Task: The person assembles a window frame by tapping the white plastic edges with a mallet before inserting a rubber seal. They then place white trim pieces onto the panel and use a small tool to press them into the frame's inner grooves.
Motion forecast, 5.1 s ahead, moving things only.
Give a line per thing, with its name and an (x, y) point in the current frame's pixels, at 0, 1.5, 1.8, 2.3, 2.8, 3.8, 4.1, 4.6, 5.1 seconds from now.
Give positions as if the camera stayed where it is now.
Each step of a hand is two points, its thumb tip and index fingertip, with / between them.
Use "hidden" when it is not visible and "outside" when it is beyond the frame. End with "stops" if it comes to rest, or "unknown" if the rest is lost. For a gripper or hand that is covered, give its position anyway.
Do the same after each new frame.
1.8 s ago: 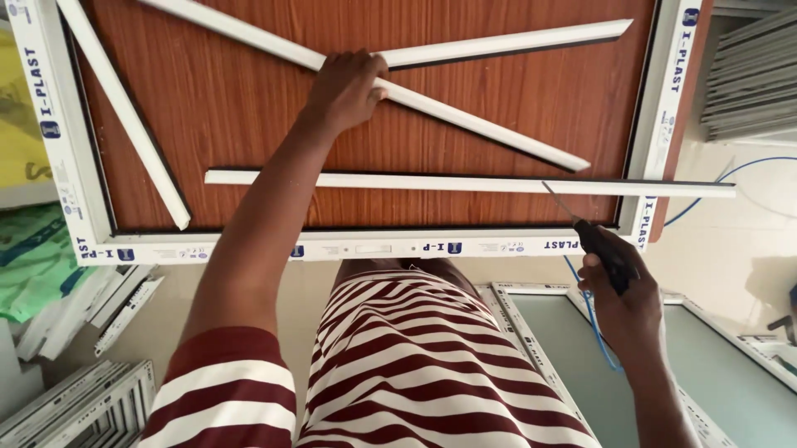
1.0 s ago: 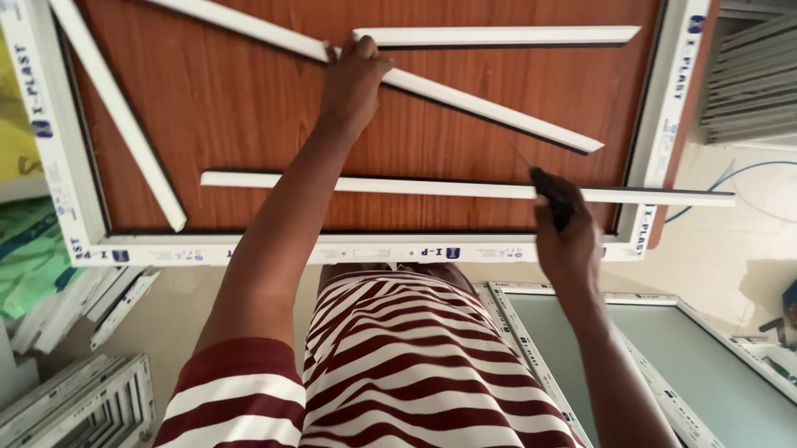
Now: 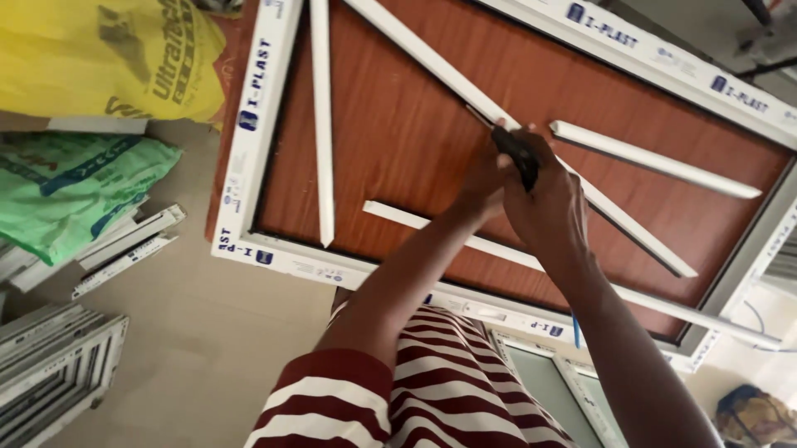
black air blow gun with blue hose: (513, 152) (435, 71) (407, 37) (401, 53) (436, 193) (466, 277) (506, 294) (790, 409) (761, 395)
long white trim strip: (517, 132) (547, 120) stops
short white trim strip: (323, 115) (351, 111) (353, 123) (355, 122) (356, 128) (356, 140) (366, 121) (379, 133) (379, 133)
left hand: (526, 177)/(553, 156) (364, 157)/(353, 142) (364, 175)/(349, 154) (366, 172)/(354, 158) (366, 175)/(361, 163) (370, 176)/(362, 154) (374, 154)/(367, 139) (389, 236)/(369, 211) (319, 276)/(271, 246)
right hand: (503, 159)/(513, 132) (423, 82)/(435, 59) (394, 48)/(407, 17) (387, 61)/(392, 44) (423, 201)/(424, 182) (455, 289)/(451, 265) (499, 310)/(497, 272) (770, 414)/(768, 395) (749, 394)/(743, 387)

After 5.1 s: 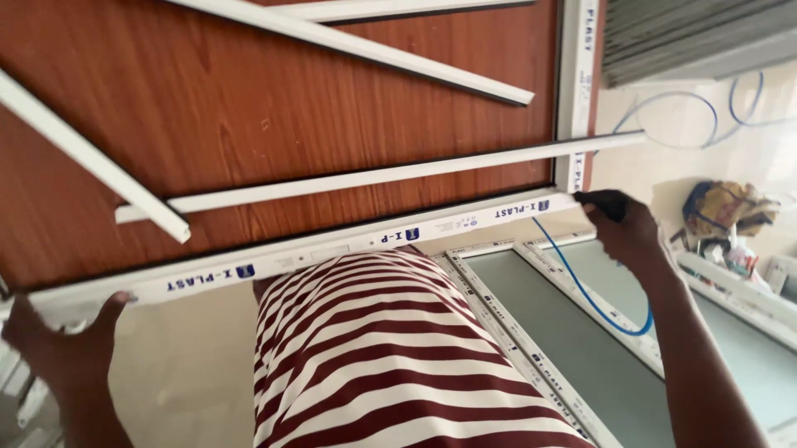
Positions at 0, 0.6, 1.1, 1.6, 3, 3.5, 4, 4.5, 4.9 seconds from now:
black air blow gun with blue hose: (601, 202) (445, 222) (364, 243) (53, 314) outside outside outside outside outside
left hand: (126, 306)/(30, 306) (136, 293)/(20, 289) (133, 290)/(19, 293) (127, 292)/outside (103, 298)/outside (110, 298)/outside (127, 295)/(2, 332) (192, 278)/(89, 287) (296, 250)/(220, 231)
right hand: (589, 206)/(587, 202) (437, 235)/(441, 217) (355, 259)/(353, 239) (47, 330)/(37, 301) outside outside outside outside outside

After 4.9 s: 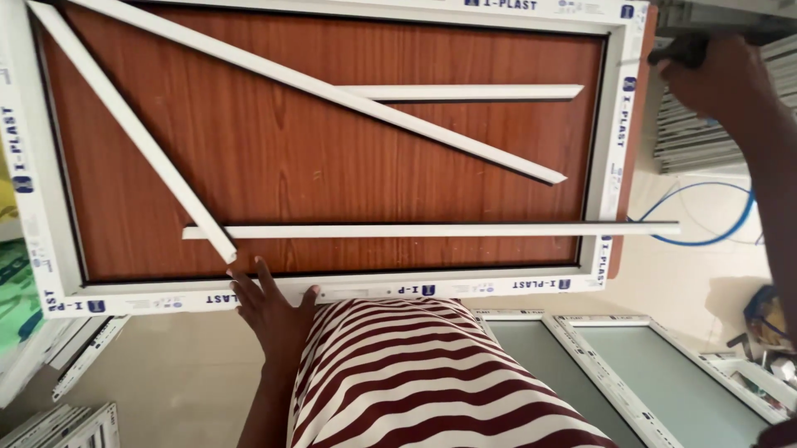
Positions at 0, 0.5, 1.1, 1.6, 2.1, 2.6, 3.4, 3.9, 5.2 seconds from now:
black air blow gun with blue hose: (679, 51) (669, 155) (589, 172) (317, 243) (182, 331) (286, 341) (508, 247) (606, 363) outside
long white trim strip: (436, 230) (436, 230) (436, 230) (436, 230) (436, 230) (421, 227) (474, 231) stops
short white trim strip: (135, 132) (135, 132) (135, 132) (146, 140) (120, 158) stops
left hand: (317, 287)/(256, 260) (323, 290)/(268, 255) (321, 290)/(266, 254) (319, 286)/(278, 243) (298, 281)/(272, 255) (271, 234)/(254, 213) (521, 296)/(527, 252) (589, 389)/(592, 365) (482, 217)/(472, 130)
right hand: (663, 64)/(683, 68) (656, 167)/(678, 170) (580, 189)/(571, 172) (315, 256)/(308, 217) (174, 359)/(200, 334) (292, 354)/(299, 315) (477, 310)/(549, 255) (704, 256)/(768, 225) outside

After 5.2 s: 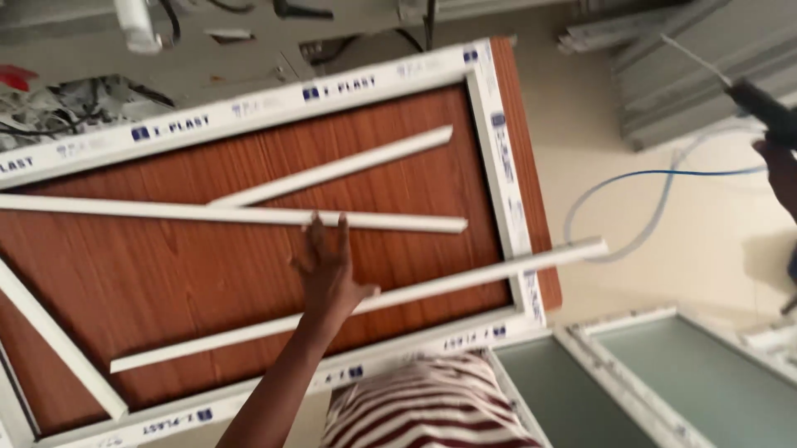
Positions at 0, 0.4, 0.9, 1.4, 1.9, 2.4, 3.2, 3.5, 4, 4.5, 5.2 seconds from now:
black air blow gun with blue hose: (762, 107) outside (429, 31) (425, 18) hidden hidden hidden hidden hidden hidden hidden
long white trim strip: (212, 213) (212, 213) (212, 213) (212, 213) (212, 213) (212, 213) (167, 219) (55, 71) (20, 45) stops
long white trim strip: (380, 300) (380, 300) (380, 300) (380, 300) (396, 300) (334, 245) (183, 203) (79, 33) outside stops
short white trim strip: (47, 326) (47, 326) (47, 326) (47, 326) (47, 326) (13, 318) (24, 306) (24, 304) (22, 304) (110, 284) (192, 212)
short white trim strip: (334, 169) (334, 169) (334, 169) (334, 169) (334, 169) (334, 169) (334, 169) (334, 169) (334, 169) (353, 189) (209, 228)
left hand: (380, 292)/(342, 214) (394, 279)/(350, 197) (393, 264)/(349, 190) (390, 277)/(348, 201) (255, 322)/(213, 306) (88, 401)/(50, 403) (75, 389)/(43, 392) (72, 384)/(46, 391) (67, 384)/(39, 391) (147, 324)/(142, 317) (222, 315)/(212, 287)
right hand: (758, 153)/(752, 150) (505, 8)/outside (451, 26)/(442, 15) (452, 93)/(445, 84) (412, 306)/(396, 280) (377, 242)/(359, 225) (255, 227)/(232, 194) (115, 69)/(56, 33) (64, 70)/(20, 45) (354, 206)/(346, 188) (258, 279)/(251, 232)

